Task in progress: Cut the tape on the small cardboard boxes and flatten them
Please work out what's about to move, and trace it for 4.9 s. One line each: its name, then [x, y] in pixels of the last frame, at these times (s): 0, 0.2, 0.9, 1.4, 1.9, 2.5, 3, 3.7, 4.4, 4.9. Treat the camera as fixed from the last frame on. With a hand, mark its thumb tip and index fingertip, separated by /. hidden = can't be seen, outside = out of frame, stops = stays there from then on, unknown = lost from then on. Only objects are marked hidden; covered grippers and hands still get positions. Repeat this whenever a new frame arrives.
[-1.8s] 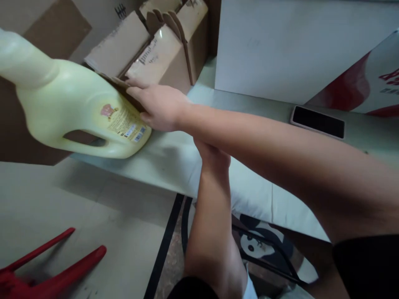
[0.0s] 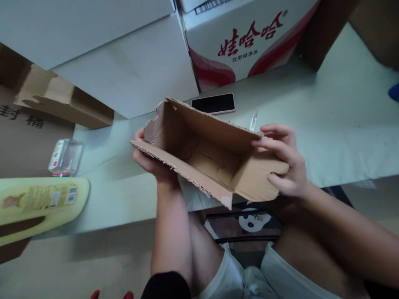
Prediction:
small brown cardboard box: [209, 154] [210, 153] [196, 149] [199, 151] [201, 151] [198, 122] [210, 134] [186, 159] [181, 151] [183, 143]
white utility knife: [253, 124] [253, 124] [253, 124] [253, 124] [253, 124] [253, 124] [253, 124] [253, 124] [248, 124] [246, 162]
left hand: [136, 138]/[153, 128] [139, 143]/[159, 138] [131, 148]/[152, 142] [158, 137]/[151, 127] [154, 140]/[158, 131] [160, 135]/[183, 140] [181, 142]/[182, 148] [143, 137]/[142, 138] [140, 146]/[132, 139] [141, 145]/[144, 135]
right hand: [258, 171]/[247, 149] [263, 177]/[250, 143] [238, 161]/[244, 132] [241, 160]/[227, 155] [244, 157]/[244, 129] [234, 165]/[231, 131] [238, 154]/[230, 139] [225, 162]/[216, 148] [249, 141]/[251, 141] [256, 168]/[248, 171]

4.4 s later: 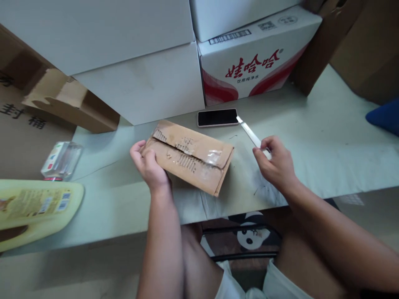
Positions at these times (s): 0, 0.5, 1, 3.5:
small brown cardboard box: [189, 158] [191, 150] [192, 149] [215, 148]
white utility knife: [252, 136] [257, 168] [247, 165] [260, 130]
left hand: [151, 151]/[144, 144] [152, 150]/[155, 140] [153, 150]/[157, 140] [155, 146]/[170, 147]
right hand: [255, 151]/[257, 151] [268, 174]/[261, 176] [256, 169]/[246, 174] [231, 179]/[229, 154]

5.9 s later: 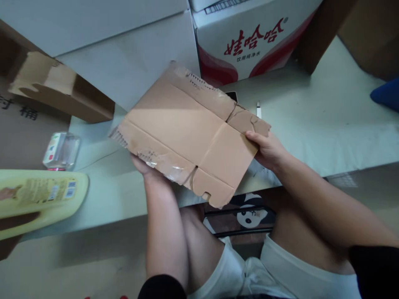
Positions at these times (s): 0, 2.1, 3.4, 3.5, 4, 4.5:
small brown cardboard box: [190, 137] [342, 11] [323, 43] stops
small brown cardboard box: [65, 90] [65, 90] [43, 113] [49, 119] [152, 199] [227, 180]
left hand: [129, 137]/[153, 127] [170, 130]/[172, 132] [110, 157]/[112, 159] [92, 170]/[94, 172] [63, 190]/[96, 167] [145, 171]/[155, 161]
right hand: [244, 133]/[241, 125] [319, 58]/[341, 37] [90, 122]/[73, 118] [107, 131]/[92, 127] [249, 171]/[240, 182] [285, 157]/[263, 148]

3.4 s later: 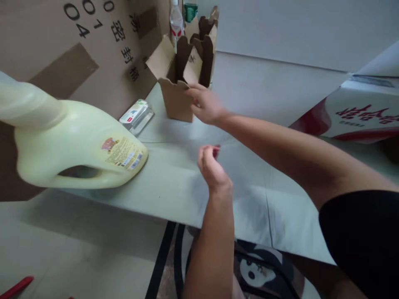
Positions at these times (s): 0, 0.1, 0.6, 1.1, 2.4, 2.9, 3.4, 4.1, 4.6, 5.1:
small brown cardboard box: [178, 83] [188, 92] outside outside outside outside outside [295, 189] outside outside
left hand: [210, 148]/[212, 152] [195, 154]/[194, 157] [210, 172]/[225, 159] [349, 206]/[300, 185] outside/[345, 263] [363, 257]/[339, 224] [339, 238]/[326, 222] [262, 205]/[249, 201] [348, 254]/[316, 230] outside/[387, 266]
right hand: [194, 107]/[182, 96] [209, 122]/[198, 112] outside outside/[396, 223] outside outside outside [365, 244]/[340, 217] outside outside

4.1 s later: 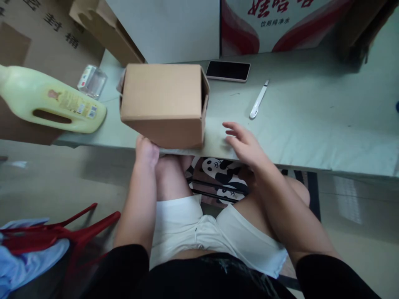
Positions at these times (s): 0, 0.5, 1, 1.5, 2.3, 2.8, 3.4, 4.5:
small brown cardboard box: [164, 104] [197, 104] [197, 119] [202, 118] [204, 118] stops
white utility knife: [259, 100] [259, 100] [259, 100] [256, 99] [279, 95] [263, 119] [242, 151] [241, 148]
left hand: [154, 124]/[156, 126] [190, 138]/[205, 139] [196, 148]/[198, 136] [209, 152]/[218, 134] [212, 148]/[219, 133] [211, 148]/[218, 135] stops
right hand: [225, 137]/[220, 125] [249, 140]/[235, 120] [233, 138]/[225, 133] [240, 123]/[245, 116] [291, 120]/[281, 105] unknown

